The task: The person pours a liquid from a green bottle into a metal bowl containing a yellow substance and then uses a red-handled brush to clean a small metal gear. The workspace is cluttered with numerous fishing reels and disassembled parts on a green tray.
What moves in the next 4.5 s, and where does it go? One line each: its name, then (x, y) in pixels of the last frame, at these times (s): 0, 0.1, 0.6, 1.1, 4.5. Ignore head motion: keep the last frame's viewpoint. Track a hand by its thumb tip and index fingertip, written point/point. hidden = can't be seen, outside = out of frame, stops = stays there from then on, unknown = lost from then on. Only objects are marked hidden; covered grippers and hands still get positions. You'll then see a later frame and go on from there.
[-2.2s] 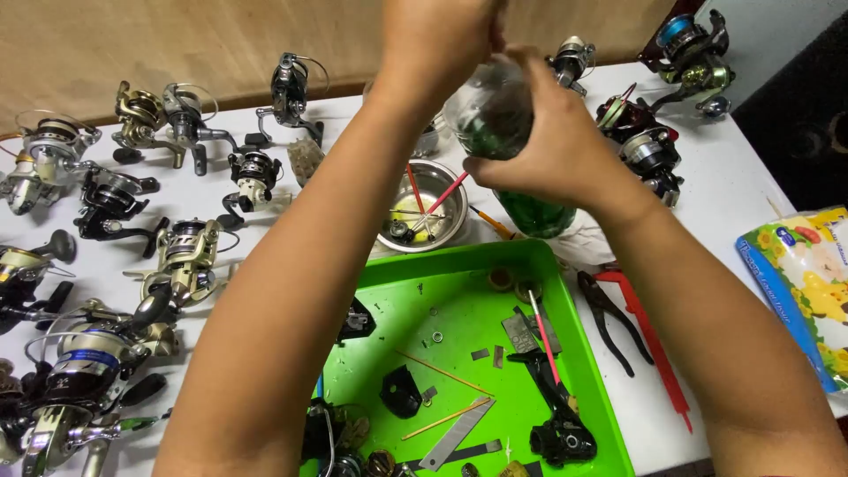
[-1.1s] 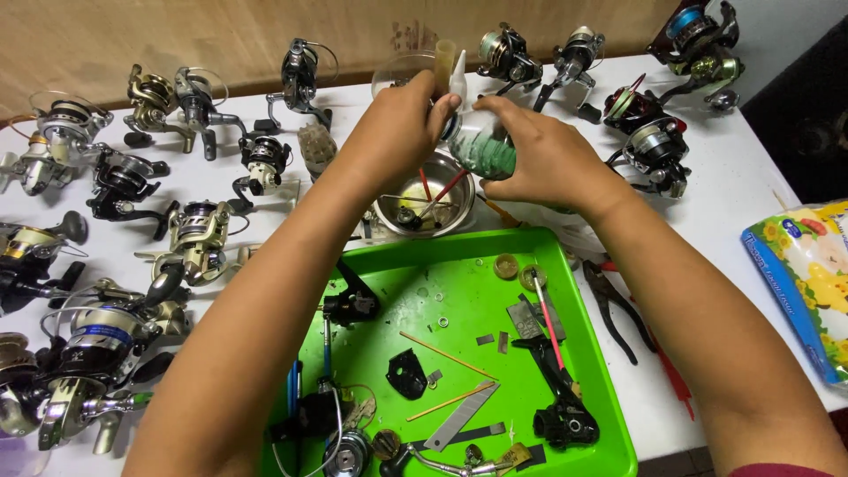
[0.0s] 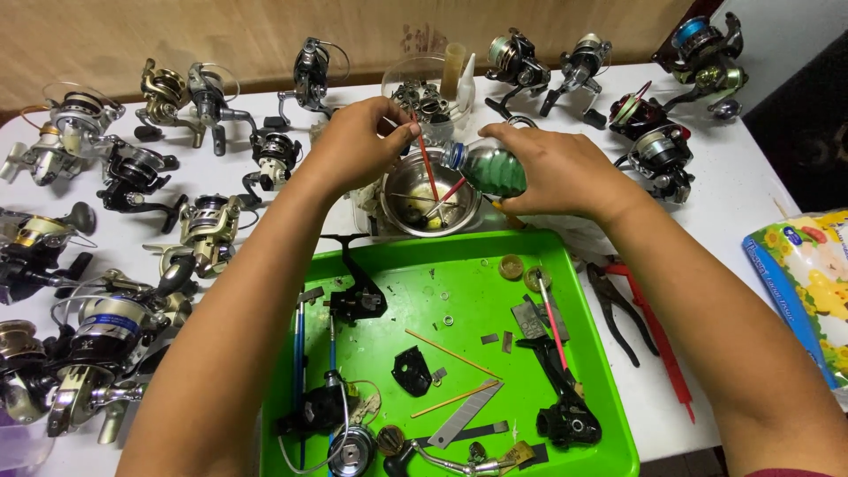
clear plastic bottle of green liquid: (507, 175) (507, 174) (505, 176) (504, 181) (608, 64)
left hand: (409, 127)/(407, 125) (410, 132)/(410, 128) (413, 140)/(412, 134) (417, 143)/(416, 135) (471, 36)/(455, 26)
right hand: (509, 206)/(485, 129) (508, 208)/(485, 132) (509, 210)/(483, 135) (509, 211)/(482, 138) (582, 26)/outside

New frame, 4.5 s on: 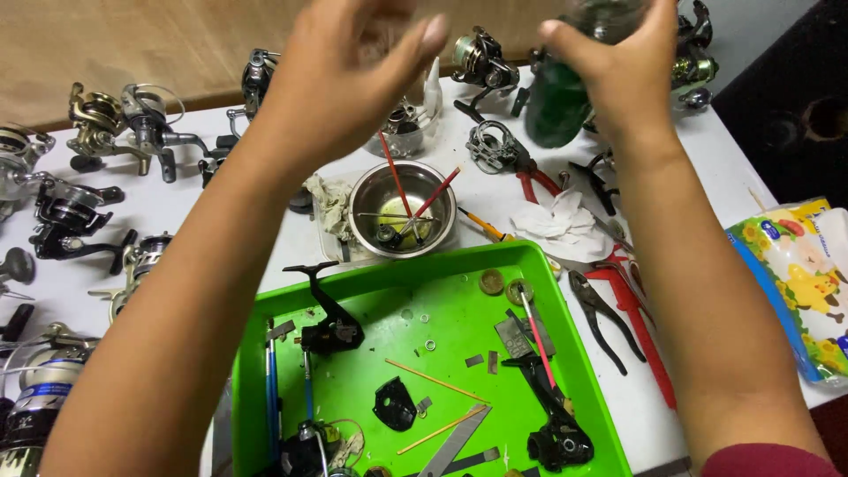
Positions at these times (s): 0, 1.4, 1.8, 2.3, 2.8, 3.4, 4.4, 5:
pinkish-red handled brush: (433, 197) (424, 210) (423, 189) (426, 192) (417, 192) (428, 167) (423, 185) (423, 197)
small dark metal gear: (387, 237) (381, 232) hidden hidden hidden (383, 192) (384, 208) (382, 209)
left hand: (423, 56)/(405, 42) (375, 220)/(369, 208) (371, 187)/(379, 181) (368, 187)/(376, 177) (368, 196)/(378, 187) (372, 203)/(382, 194) (375, 214)/(382, 207) (374, 214)/(380, 208)
right hand: (545, 31)/outside (442, 206)/(435, 193) (430, 193)/(425, 182) (422, 200)/(413, 190) (410, 194)/(403, 183) (415, 171)/(414, 163) (409, 187)/(412, 184) (407, 195)/(407, 195)

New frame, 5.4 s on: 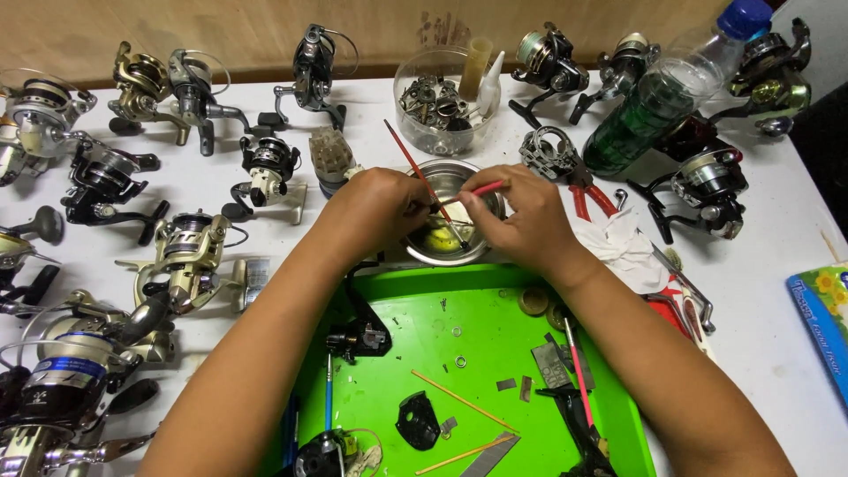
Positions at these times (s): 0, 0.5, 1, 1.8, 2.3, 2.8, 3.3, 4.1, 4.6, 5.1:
left hand: (420, 215)/(420, 209) (420, 213)/(426, 196) (415, 215)/(440, 163) (415, 217)/(436, 169) (418, 218)/(425, 206) (418, 217)/(425, 206) (414, 211)/(421, 203) (416, 212)/(421, 204) stops
right hand: (464, 194)/(465, 195) (461, 209)/(463, 205) (464, 193)/(465, 189) (459, 195)/(459, 192) (457, 198)/(458, 194) (459, 193)/(460, 191) (455, 211)/(458, 207) (460, 207)/(464, 204) (455, 207)/(457, 202) (454, 203)/(456, 199)

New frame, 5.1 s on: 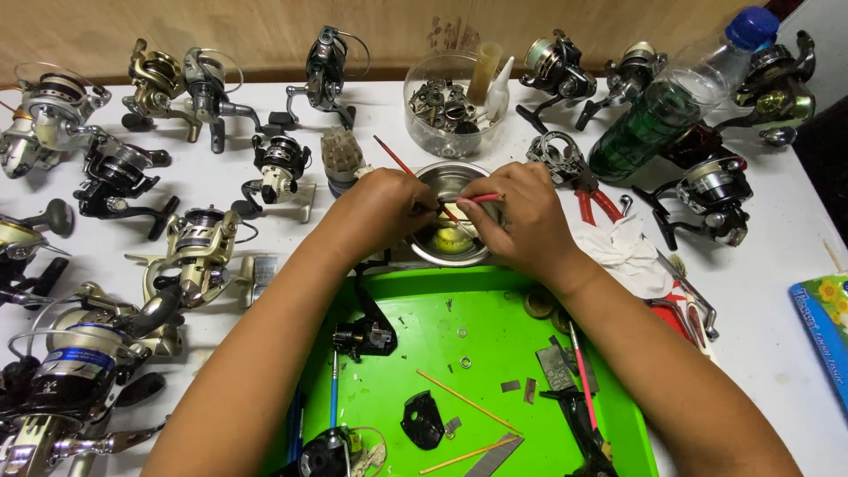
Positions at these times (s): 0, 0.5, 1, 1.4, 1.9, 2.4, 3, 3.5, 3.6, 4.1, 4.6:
pinkish-red handled brush: (474, 199) (473, 201) (469, 212) (472, 205) (467, 222) (485, 199) (471, 218) (473, 217) (468, 219) (473, 212) (472, 208)
left hand: (426, 219)/(430, 211) (428, 219)/(430, 211) (425, 219)/(429, 210) (425, 220)/(431, 208) (419, 214)/(433, 179) (421, 217)/(441, 169) (420, 216)/(438, 170) (423, 215)/(434, 192) (423, 215)/(430, 204) (425, 215)/(425, 210) (425, 217)/(428, 211)
right hand: (463, 203)/(465, 200) (462, 204)/(464, 200) (456, 212)/(464, 208) (464, 210)/(470, 208) (452, 228)/(454, 224) (471, 202)/(476, 197) (456, 219)/(460, 213) (457, 219)/(462, 213) (454, 221)/(459, 214) (457, 216)/(460, 210) (464, 211)/(466, 208)

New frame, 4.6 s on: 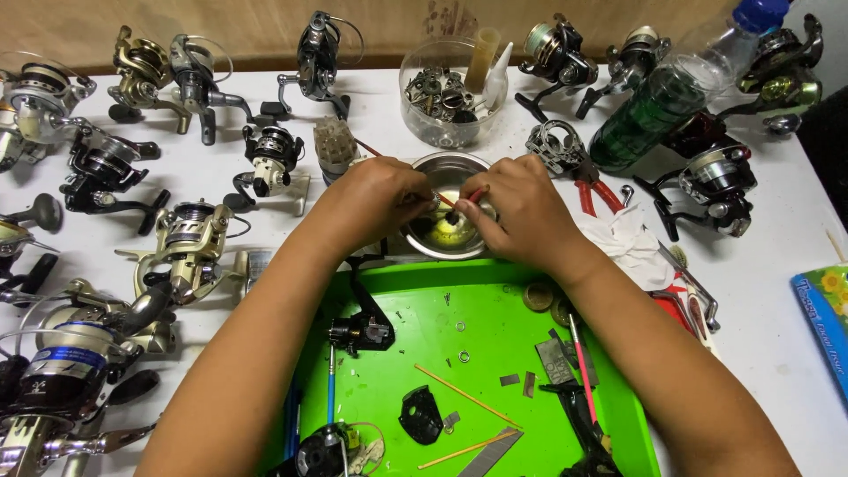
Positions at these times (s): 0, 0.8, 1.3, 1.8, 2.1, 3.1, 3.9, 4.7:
left hand: (422, 209)/(425, 203) (424, 207)/(423, 203) (426, 213)/(431, 205) (423, 212)/(431, 205) (423, 212)/(430, 207) (425, 194)/(434, 186) (425, 194)/(432, 187) (427, 199)/(431, 193)

